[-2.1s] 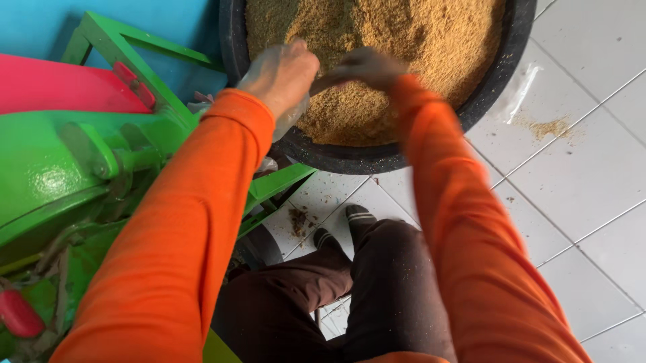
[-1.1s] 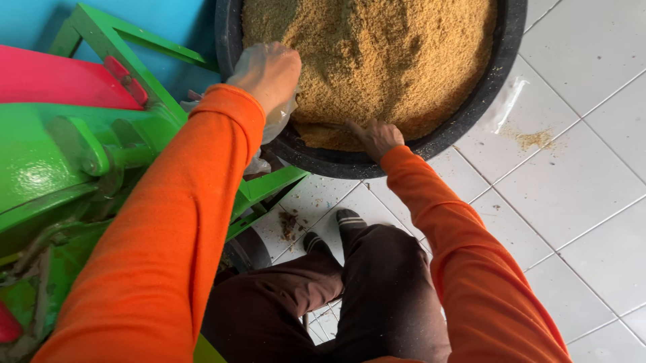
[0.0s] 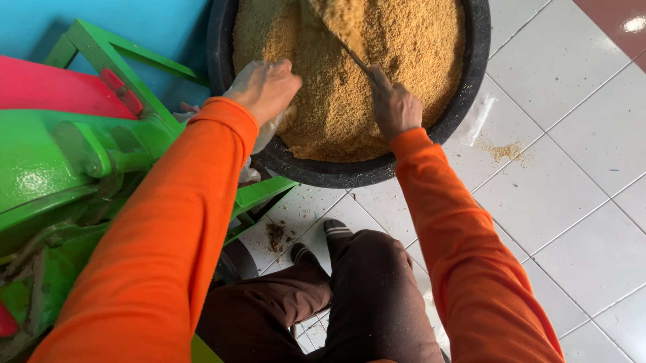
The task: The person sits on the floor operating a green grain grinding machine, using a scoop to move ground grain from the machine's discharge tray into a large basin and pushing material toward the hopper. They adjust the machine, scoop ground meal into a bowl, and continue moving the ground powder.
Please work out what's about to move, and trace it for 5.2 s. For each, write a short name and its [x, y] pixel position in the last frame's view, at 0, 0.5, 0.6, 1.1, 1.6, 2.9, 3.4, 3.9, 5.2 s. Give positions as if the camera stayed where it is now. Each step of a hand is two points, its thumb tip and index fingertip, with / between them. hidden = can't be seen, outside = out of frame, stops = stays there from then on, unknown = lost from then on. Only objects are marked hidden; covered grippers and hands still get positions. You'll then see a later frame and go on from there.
wooden spatula: [351, 54] [339, 152] [329, 150] [325, 132] [329, 96] [339, 56] [350, 136] [361, 149] outside
clear plastic bag: [257, 109] [251, 113] [247, 111] [256, 106] [262, 113] [247, 100] [259, 120] stops
left hand: [286, 86]/[291, 87] [292, 102]/[286, 92] [294, 83]/[293, 83] [279, 94]/[295, 63] [294, 95]/[290, 84] [281, 119]/[281, 120] [288, 187]/[289, 156] [271, 336]/[272, 278] outside
right hand: [363, 68]/[365, 38] [356, 159]/[349, 147] [350, 159]/[336, 143] [344, 136]/[328, 120] [344, 113]/[344, 91] [353, 64]/[357, 72] [376, 162]/[387, 157] [383, 174]/[392, 172] outside

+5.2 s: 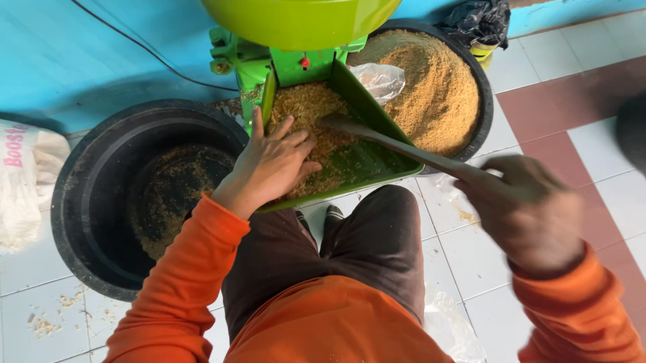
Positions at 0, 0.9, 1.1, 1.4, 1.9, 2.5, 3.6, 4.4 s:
wooden spatula: [424, 157] [350, 119] [377, 125] [389, 148] [346, 122] [367, 140] [380, 147] [381, 141]
left hand: [317, 166]/[311, 141] [324, 161]/[308, 152] [320, 152]/[298, 146] [320, 127]/[304, 128] [264, 194]/[266, 190] [287, 140]/[282, 138] [294, 124]/[296, 130] [288, 138]/[288, 135]
right hand: [465, 188]/[462, 171] [370, 142]/[384, 131] [420, 145]/[435, 140] [439, 159]/[459, 157] [370, 144]/[381, 139] [405, 161]/[419, 156] [427, 168]/[440, 163] [421, 154]/[435, 154]

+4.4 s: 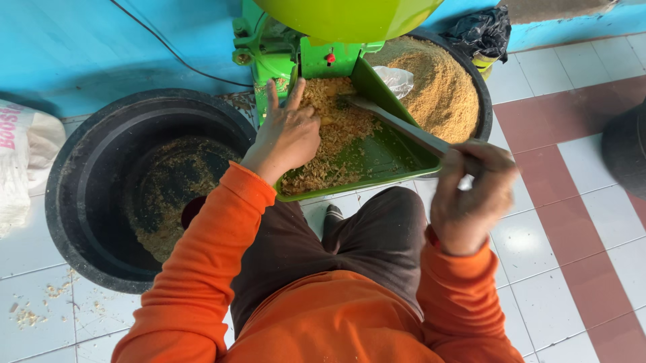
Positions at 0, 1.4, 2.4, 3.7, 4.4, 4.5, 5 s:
wooden spatula: [414, 132] [390, 124] [369, 122] [393, 123] [449, 139] [485, 160] [423, 123]
left hand: [308, 130]/[307, 127] [309, 130]/[315, 122] [303, 135]/[299, 136] [313, 134]/[320, 139] [326, 139]/[328, 135] [325, 159]/[325, 155] [309, 128]/[315, 119]
right hand: [451, 146]/[466, 146] [421, 148]/[433, 144] [398, 137]/[410, 134] [418, 142]/[430, 139] [514, 166]/[531, 163] [553, 182]/[577, 180] [472, 145]/[483, 140]

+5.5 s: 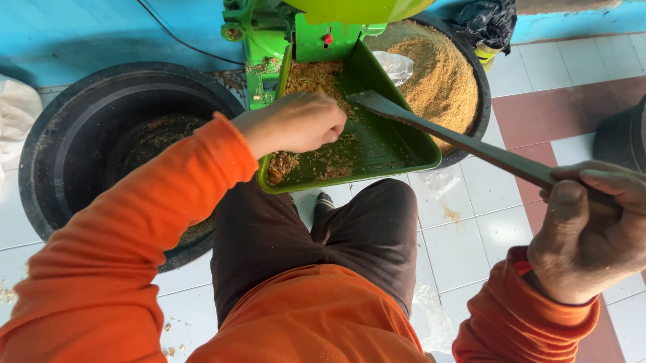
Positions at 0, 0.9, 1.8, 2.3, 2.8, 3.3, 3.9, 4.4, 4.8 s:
wooden spatula: [474, 147] [474, 163] [441, 149] [400, 209] [336, 124] [349, 132] [367, 113] [362, 113] [376, 124]
left hand: [330, 137]/[329, 136] [325, 127]/[331, 121] [150, 317]/[148, 316] [259, 159]/[259, 152] [305, 154]/[310, 145] [308, 146]/[311, 138] [308, 148]/[306, 146] [309, 149]/[308, 143] [309, 147]/[310, 142]
right hand: [570, 193]/[583, 187] [563, 211]/[580, 205] [520, 182]/[532, 179] [494, 230]/[520, 218] [370, 157]/[380, 154] [375, 157]/[386, 155] [393, 138]/[405, 135] [386, 154]/[393, 153] [410, 160]/[419, 161]

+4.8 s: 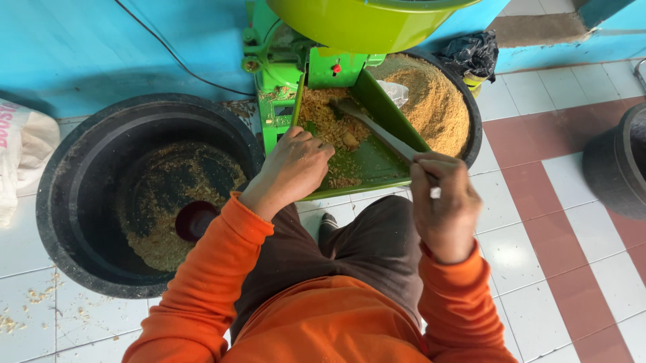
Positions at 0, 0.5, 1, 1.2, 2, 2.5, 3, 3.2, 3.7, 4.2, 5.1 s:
wooden spatula: [386, 136] [359, 140] [431, 158] [433, 171] [367, 135] [421, 156] [402, 136] [385, 149] [435, 154] [392, 136] [365, 119]
small yellow lump of meal: [349, 140] [349, 140] [349, 140] [346, 136] [332, 118] [324, 107] [327, 110] [314, 101] [335, 97] hidden hidden
left hand: [323, 161]/[324, 157] [323, 160]/[323, 157] [322, 164]/[321, 162] [338, 143]/[351, 138] [325, 140]/[326, 127] [328, 116]/[328, 97] [337, 118]/[330, 103] [326, 106]/[317, 93] [338, 104]/[340, 86] [336, 152]/[339, 142] [329, 161]/[335, 151]
right hand: [417, 167]/[425, 167] [379, 173]/[388, 172] [477, 185]/[491, 188] [476, 194]/[489, 196] [408, 169]/[415, 165] [462, 188]/[473, 187] [428, 163]/[437, 161] [414, 173]/[423, 169] [471, 182]/[483, 180] [420, 169]/[429, 165] [374, 144]/[380, 138]

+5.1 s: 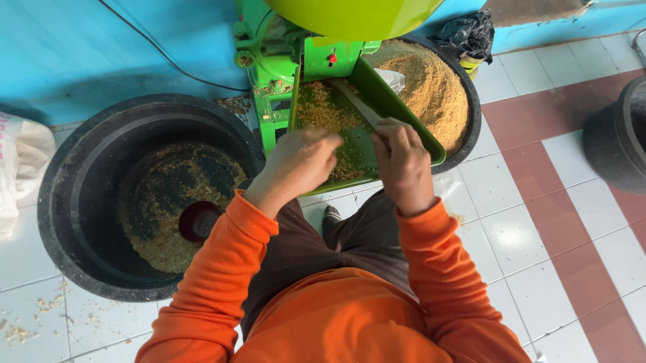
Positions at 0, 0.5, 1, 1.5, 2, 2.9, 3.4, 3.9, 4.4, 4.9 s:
wooden spatula: [365, 110] [409, 179] [392, 136] [401, 122] [353, 58] outside [260, 11] [248, 19] [219, 27] [189, 45]
left hand: [330, 154]/[336, 143] [296, 126]/[289, 91] [297, 126]/[295, 94] [312, 126]/[314, 97] [374, 96]/[371, 90] outside/[289, 19] [283, 16]/[281, 39] [265, 23]/[281, 18] [237, 29]/[259, 35] [237, 49]/[258, 57]
right hand: [375, 134]/[381, 128] [463, 206]/[476, 197] [420, 168]/[427, 168] [437, 145]/[445, 142] [449, 113]/[441, 94] [319, 146]/[297, 143] [333, 132]/[321, 128] [331, 144]/[330, 182] [357, 160]/[389, 169] [360, 177]/[374, 158]

